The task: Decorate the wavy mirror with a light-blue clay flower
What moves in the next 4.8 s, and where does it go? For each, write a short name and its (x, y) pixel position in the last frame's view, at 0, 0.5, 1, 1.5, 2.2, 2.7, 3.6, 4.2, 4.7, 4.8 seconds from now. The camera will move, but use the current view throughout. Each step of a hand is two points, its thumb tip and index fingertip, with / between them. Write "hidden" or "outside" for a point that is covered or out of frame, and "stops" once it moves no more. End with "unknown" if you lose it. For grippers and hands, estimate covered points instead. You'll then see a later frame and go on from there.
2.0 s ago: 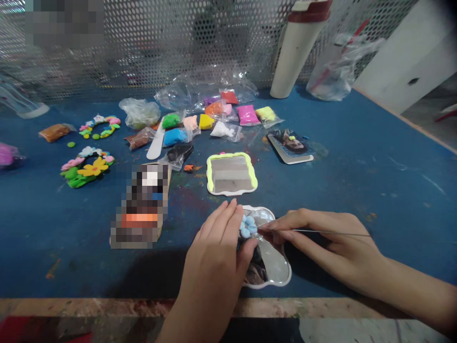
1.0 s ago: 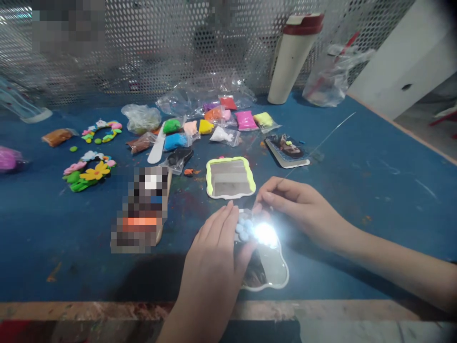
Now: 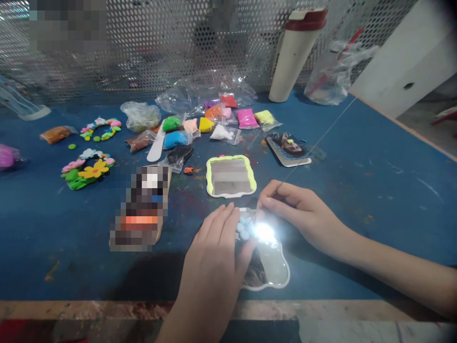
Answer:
thin metal wire: (314, 146) (315, 151) (327, 145) (313, 148) (335, 143) (305, 141) (295, 152) (300, 152) (303, 151) (303, 148)

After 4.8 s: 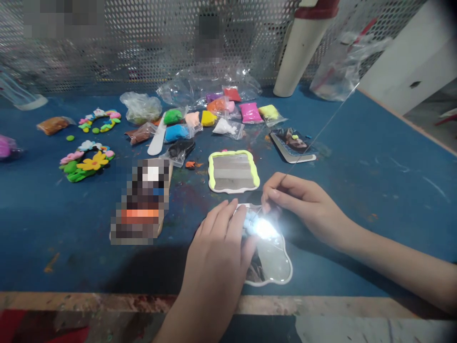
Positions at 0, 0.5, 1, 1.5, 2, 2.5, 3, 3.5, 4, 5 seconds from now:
thin metal wire: (313, 142) (309, 144) (311, 143) (335, 138) (331, 144) (326, 145) (319, 149) (337, 155) (333, 161) (332, 162)
left hand: (248, 233)/(247, 210) (248, 234)/(246, 209) (250, 235)/(246, 208) (251, 231)/(250, 210) (253, 243)/(240, 208) (253, 237)/(261, 215) (248, 238)/(255, 216) (252, 242)/(255, 213) (252, 240)/(255, 213) (250, 237)/(254, 214)
right hand: (266, 191)/(271, 205) (264, 193)/(270, 207) (265, 192)/(270, 204) (282, 180)/(286, 192) (282, 183)/(288, 197) (280, 184)/(286, 197) (275, 187)/(281, 200) (276, 200)/(279, 214) (274, 202)/(274, 215) (274, 199)/(275, 215)

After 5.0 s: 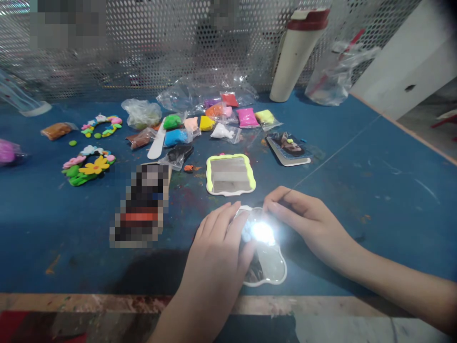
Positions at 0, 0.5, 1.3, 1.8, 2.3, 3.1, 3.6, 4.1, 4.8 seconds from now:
thin metal wire: (320, 166) (320, 165) (320, 162) (317, 162) (329, 159) (347, 172) (318, 163) (316, 161) (313, 162)
left hand: (246, 238)/(250, 215) (246, 238)/(251, 215) (186, 198)/(160, 176) (177, 204)/(151, 178) (238, 236)/(226, 210) (245, 235)/(247, 213) stops
right hand: (267, 201)/(269, 216) (268, 202)/(269, 216) (271, 199)/(272, 213) (269, 199)/(273, 214) (272, 199)/(272, 213) (271, 210)/(269, 228) (268, 201)/(268, 215) (269, 198)/(271, 213) (271, 199)/(274, 214)

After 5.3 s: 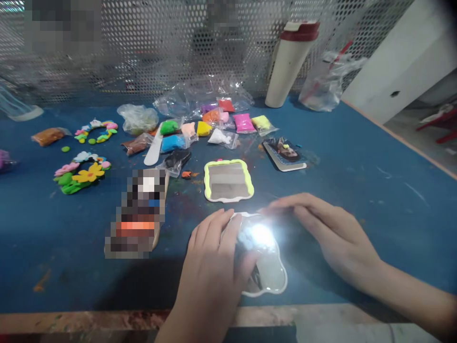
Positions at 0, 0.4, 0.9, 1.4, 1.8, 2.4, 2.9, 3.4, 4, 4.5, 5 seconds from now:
thin metal wire: (307, 195) (292, 202) (277, 209) (341, 205) (311, 184) (321, 178) (321, 179) (321, 180) (328, 182) (327, 183) (324, 177)
light-blue clay flower: (247, 236) (247, 237) (247, 239) (246, 238) (249, 237) (248, 235) (253, 239) (249, 237) (249, 236) (245, 238) (238, 239)
left hand: (245, 247)/(242, 220) (241, 247)/(240, 223) (241, 246)/(241, 222) (238, 250)/(241, 222) (239, 250)/(242, 222) (238, 248)/(242, 221) (240, 248)/(249, 222) (241, 249)/(246, 222) (245, 246)/(250, 220) (236, 242)/(247, 221) (235, 258)/(240, 211)
right hand: (289, 210)/(270, 213) (284, 236)/(260, 230) (282, 251)/(260, 229) (284, 205)/(273, 218) (271, 201)/(272, 213) (275, 200)/(271, 217) (277, 201)/(274, 219) (276, 202)/(273, 221) (297, 188)/(290, 204) (297, 192)/(291, 211) (292, 189)/(289, 214)

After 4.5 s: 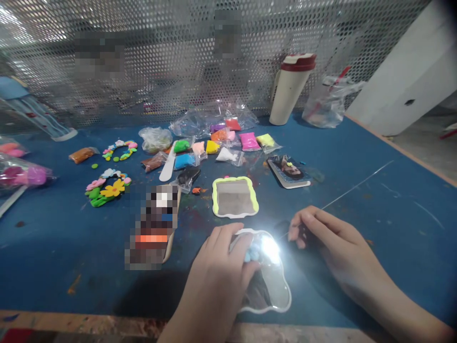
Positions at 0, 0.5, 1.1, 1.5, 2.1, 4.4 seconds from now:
thin metal wire: (332, 203) (329, 197) (293, 218) (291, 231) stops
light-blue clay flower: (252, 253) (245, 248) stops
bag of red clay: (233, 125) (233, 125) (233, 125) (233, 125) (233, 125) (249, 87)
left hand: (243, 258)/(253, 238) (242, 274)/(246, 228) (237, 298)/(232, 223) (237, 302)/(240, 222) (238, 267)/(243, 216) unknown
right hand: (299, 213)/(294, 230) (294, 210)/(293, 234) (294, 224)/(307, 250) (289, 215)/(304, 230) (225, 118)/(225, 109) (236, 107)/(235, 95)

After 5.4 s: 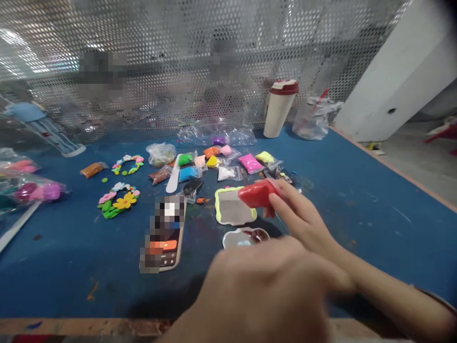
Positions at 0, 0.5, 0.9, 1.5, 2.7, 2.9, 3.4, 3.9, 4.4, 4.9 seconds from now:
bag of red clay: (257, 194) (256, 219) (241, 217) (257, 202) (254, 216) (250, 217) (252, 240) (250, 245) (252, 250) (253, 249)
left hand: (273, 259)/(284, 266) (266, 232)/(259, 244) (243, 226)/(244, 245) (232, 222)/(241, 228) (243, 237)/(251, 249) (243, 241)/(251, 252) (263, 243)/(250, 221) (248, 247)/(249, 242) (244, 251)/(250, 245) (249, 247)/(255, 242)
right hand: (268, 196)/(253, 189) (275, 232)/(259, 212) (262, 235)/(245, 233) (274, 207)/(270, 211) (271, 243)/(263, 251) (273, 231)/(275, 240) (263, 232)/(270, 235) (259, 241)/(253, 240) (260, 242)/(258, 247) (260, 240)/(265, 241)

